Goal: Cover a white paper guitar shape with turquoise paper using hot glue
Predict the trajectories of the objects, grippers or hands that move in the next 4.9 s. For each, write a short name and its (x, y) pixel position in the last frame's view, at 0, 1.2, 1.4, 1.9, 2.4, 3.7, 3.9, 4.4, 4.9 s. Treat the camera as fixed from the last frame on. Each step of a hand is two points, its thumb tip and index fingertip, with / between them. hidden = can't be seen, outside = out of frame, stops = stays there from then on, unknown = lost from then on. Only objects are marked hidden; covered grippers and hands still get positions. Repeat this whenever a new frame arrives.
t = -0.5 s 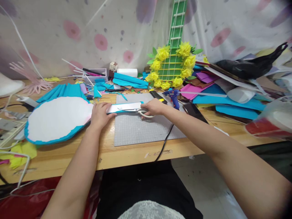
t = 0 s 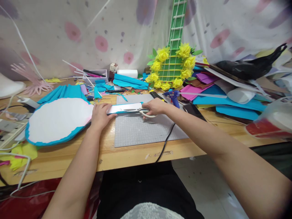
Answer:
white-handled scissors: (138, 111) (133, 112) (133, 112) (135, 109) (151, 108) (149, 111) (146, 110) stops
right hand: (142, 116)/(145, 110) (137, 117)/(140, 110) (136, 117)/(139, 110) (137, 114)/(141, 107) (153, 116)/(155, 109) (152, 117)/(155, 112) (150, 117)/(153, 111) (148, 116)/(150, 110) (148, 116)/(149, 110)

